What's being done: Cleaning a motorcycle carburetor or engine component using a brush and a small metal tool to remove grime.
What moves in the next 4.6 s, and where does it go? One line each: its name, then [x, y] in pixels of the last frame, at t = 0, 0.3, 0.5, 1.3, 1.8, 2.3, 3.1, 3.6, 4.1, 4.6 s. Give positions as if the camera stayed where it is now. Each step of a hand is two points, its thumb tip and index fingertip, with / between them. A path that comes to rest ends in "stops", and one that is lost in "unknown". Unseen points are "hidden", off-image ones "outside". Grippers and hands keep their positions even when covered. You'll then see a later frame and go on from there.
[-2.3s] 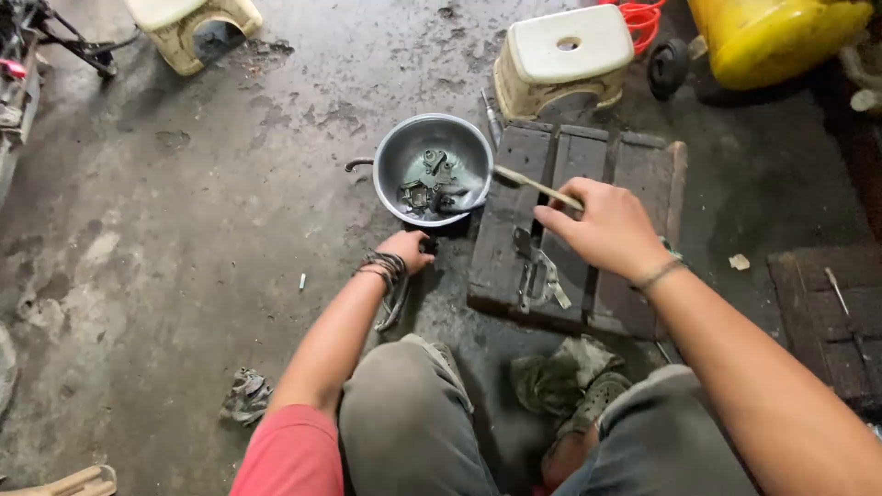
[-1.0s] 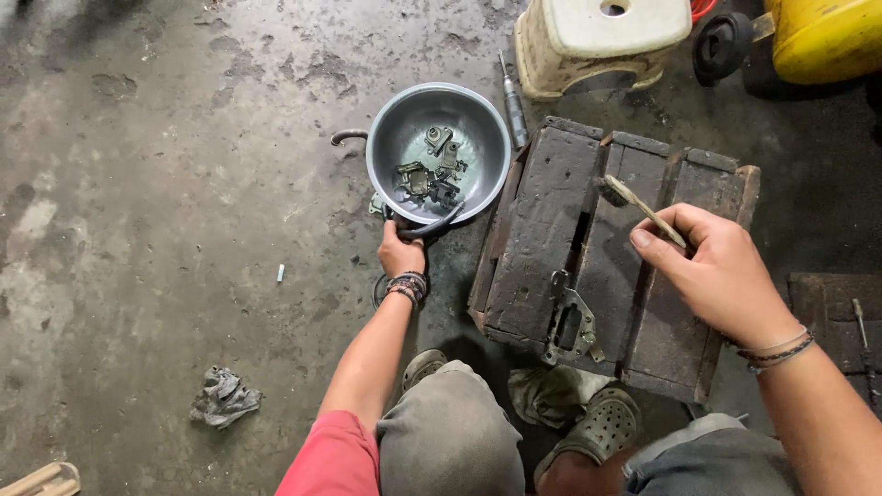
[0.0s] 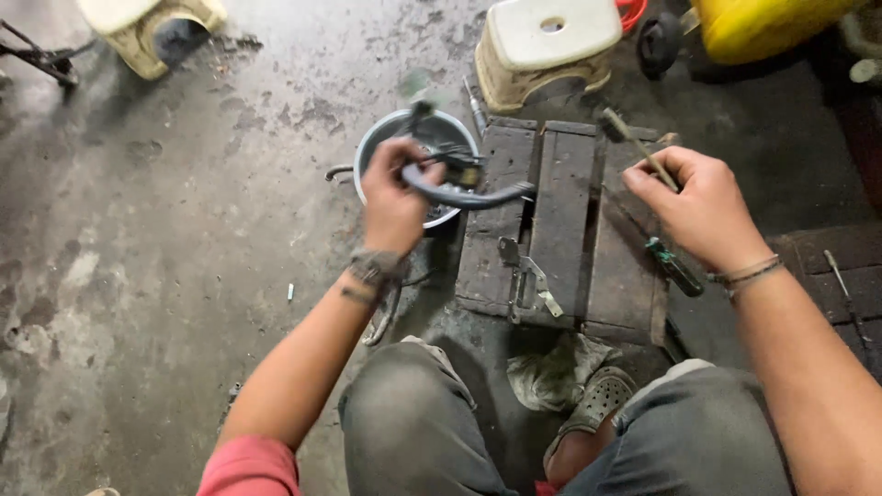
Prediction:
toothbrush-style cleaning brush: [642, 149] [658, 154] [678, 159] [680, 171] [660, 180] [644, 182] [627, 196] [671, 185] [686, 198] [677, 196]
black valve with curved hose: [452, 172] [562, 181] [564, 207] [586, 227] [578, 227] stops
metal mounting bracket: [529, 277] [529, 277] [529, 277] [529, 277] [529, 277] [528, 264] [587, 228] [610, 233] [614, 261] [605, 245]
left hand: [438, 167]/[423, 156] [531, 154]/[522, 140] [525, 175]/[519, 162] [506, 203]/[522, 157] [492, 217]/[510, 171] [490, 225]/[514, 188] [562, 186]/[552, 140] [632, 279]/[588, 205] [608, 328]/[611, 268] [588, 248]/[596, 239]
right hand: [631, 177]/[636, 184] [650, 185]/[654, 181] [668, 191]/[674, 186] [675, 199]/[678, 202] [656, 205]/[664, 219] [641, 204]/[651, 219] [607, 228]/[611, 239] [618, 208]/[619, 226] [635, 206]/[633, 204] [632, 218]/[628, 219]

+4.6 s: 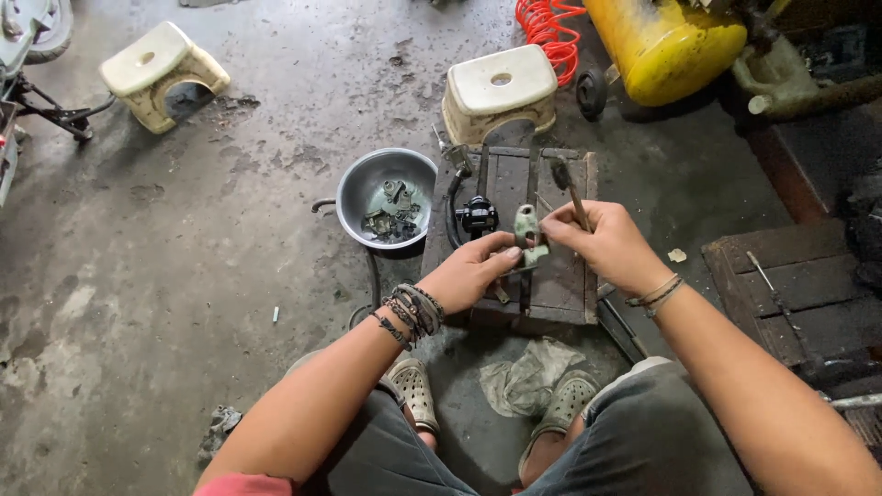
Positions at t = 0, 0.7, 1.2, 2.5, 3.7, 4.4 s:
toothbrush-style cleaning brush: [576, 201] [561, 234] [555, 236] [549, 229] [546, 241] [541, 248]
metal mounting bracket: [525, 245] [523, 254] [514, 258] [509, 258] [517, 268] [514, 271]
left hand: [516, 253]/[526, 248] [528, 278]/[523, 271] [519, 282]/[509, 266] [514, 280]/[500, 267] [523, 287]/[508, 267] [523, 290]/[505, 266]
right hand: [545, 223]/[545, 225] [549, 238]/[591, 246] [549, 236]/[588, 252] [553, 227]/[562, 233] [535, 242]/[560, 240] [530, 250]/[556, 248]

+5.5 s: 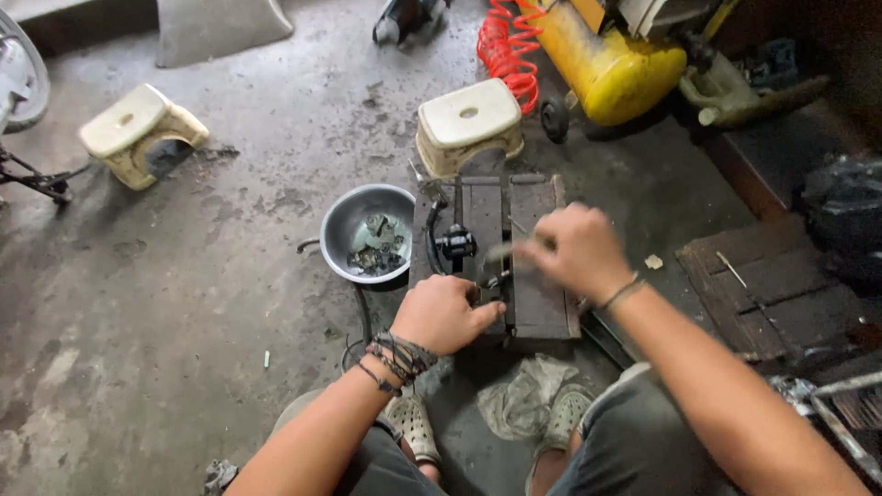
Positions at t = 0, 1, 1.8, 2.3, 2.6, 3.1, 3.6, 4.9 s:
toothbrush-style cleaning brush: [521, 247] [523, 258] [549, 230] [551, 224] [541, 232] [554, 228] [530, 256] [523, 249]
metal mounting bracket: [492, 282] [494, 289] [505, 289] [487, 264] [486, 264] [485, 270] [494, 276] [484, 274]
left hand: [498, 310]/[474, 311] [498, 310]/[475, 316] [503, 317]/[495, 316] [485, 279]/[493, 286] [476, 275]/[476, 298] [462, 284]/[480, 297] [472, 293]/[489, 300] [489, 298]/[470, 308]
right hand: [513, 247]/[546, 246] [513, 261]/[540, 258] [539, 230]/[565, 233] [545, 223]/[565, 232] [535, 231]/[552, 233] [547, 226]/[556, 238] [527, 254]/[534, 262] [517, 253]/[551, 247]

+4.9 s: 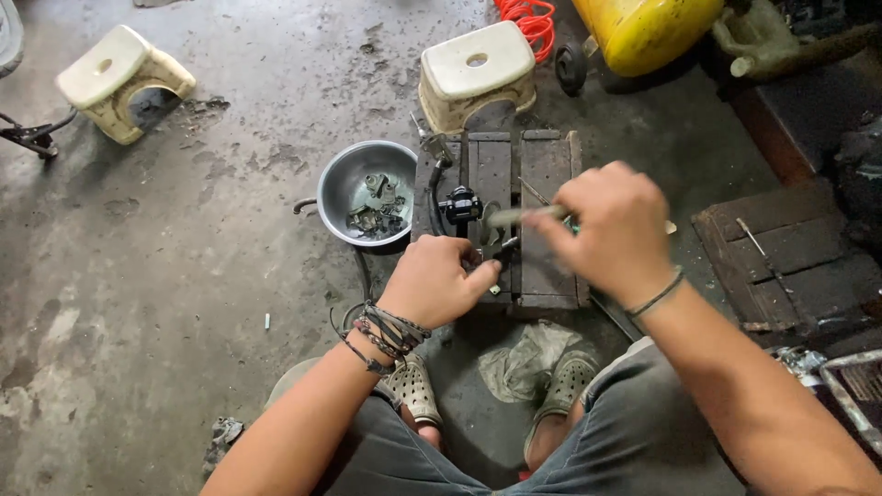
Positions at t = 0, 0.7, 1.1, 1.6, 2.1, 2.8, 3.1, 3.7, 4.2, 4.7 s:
toothbrush-style cleaning brush: [532, 215] [516, 247] [534, 204] [512, 245] [528, 217] [563, 189] [542, 214] [533, 219] [524, 226] [549, 200]
metal mounting bracket: [489, 241] [494, 242] [489, 247] [489, 259] [492, 253] [479, 204] [493, 226] [486, 209] [498, 221] [483, 213]
left hand: [494, 267]/[473, 276] [499, 288]/[468, 250] [495, 290]/[465, 253] [495, 287]/[464, 255] [500, 291]/[469, 258] [456, 225]/[435, 230] [488, 257]/[459, 250] [471, 235]/[451, 237] [487, 253]/[461, 251] [458, 235]/[457, 236]
right hand: [526, 219]/[562, 213] [519, 246]/[551, 235] [533, 213]/[564, 204] [507, 248]/[538, 241] [525, 225]/[561, 218] [556, 189]/[592, 192] [534, 219]/[558, 214] [531, 219]/[556, 218] [527, 221]/[545, 219] [550, 196]/[563, 211]

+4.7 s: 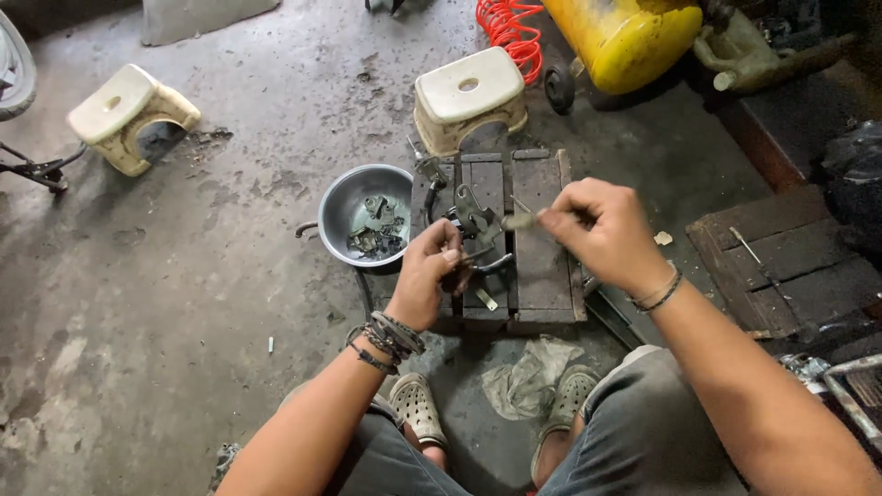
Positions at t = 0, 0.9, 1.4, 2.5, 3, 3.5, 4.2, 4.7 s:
toothbrush-style cleaning brush: [539, 216] [557, 210] [539, 236] [557, 215] [532, 250] [557, 207] [542, 232] [548, 214]
metal mounting bracket: [475, 231] [487, 246] [492, 250] [492, 254] [491, 267] [489, 251] [494, 275] [495, 270]
left hand: [452, 253]/[452, 254] [473, 260]/[465, 270] [478, 268]/[470, 278] [476, 275]/[473, 284] [495, 291]/[474, 283] [486, 285]/[463, 278] [502, 302]/[475, 293] [498, 295]/[471, 292]
right hand: [539, 213]/[553, 226] [547, 209]/[567, 218] [525, 240]/[544, 245] [544, 221]/[568, 221] [518, 260]/[555, 247] [546, 213]/[585, 208] [531, 238]/[566, 230] [531, 218]/[566, 218]

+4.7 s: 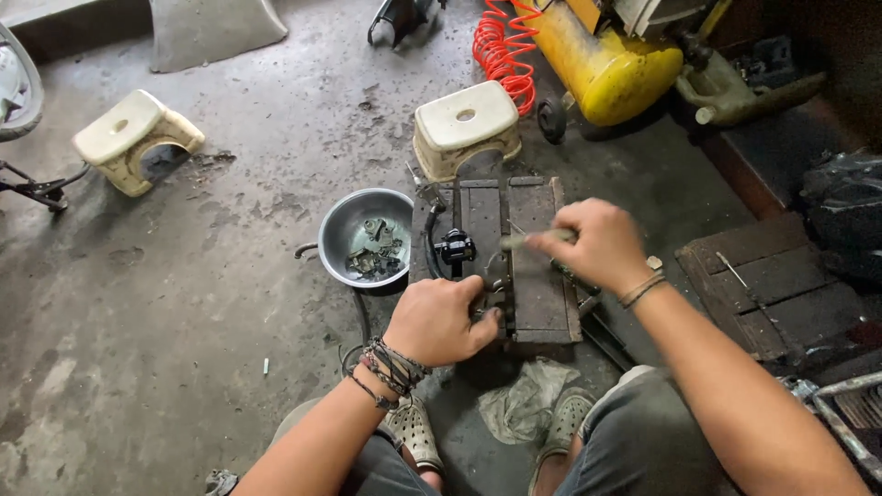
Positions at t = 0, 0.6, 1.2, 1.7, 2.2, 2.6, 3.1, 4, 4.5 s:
toothbrush-style cleaning brush: [543, 238] [522, 261] [539, 245] [522, 260] [544, 233] [532, 245] [541, 234] [546, 230] [522, 260]
metal mounting bracket: [493, 291] [493, 286] [487, 281] [493, 285] [485, 276] [484, 279] [488, 282] [491, 276] [468, 266]
left hand: [496, 315]/[470, 313] [494, 315]/[469, 310] [488, 312]/[463, 306] [495, 316]/[467, 308] [488, 308]/[463, 306] [489, 307]/[462, 304] [491, 310]/[465, 310] [493, 307]/[466, 292] [481, 289]/[447, 274]
right hand: [527, 242]/[559, 242] [511, 264]/[540, 263] [531, 248]/[557, 247] [515, 264]/[545, 256] [533, 235]/[566, 243] [519, 248]/[551, 256] [528, 238]/[564, 239] [537, 231]/[572, 241] [509, 265]/[548, 264]

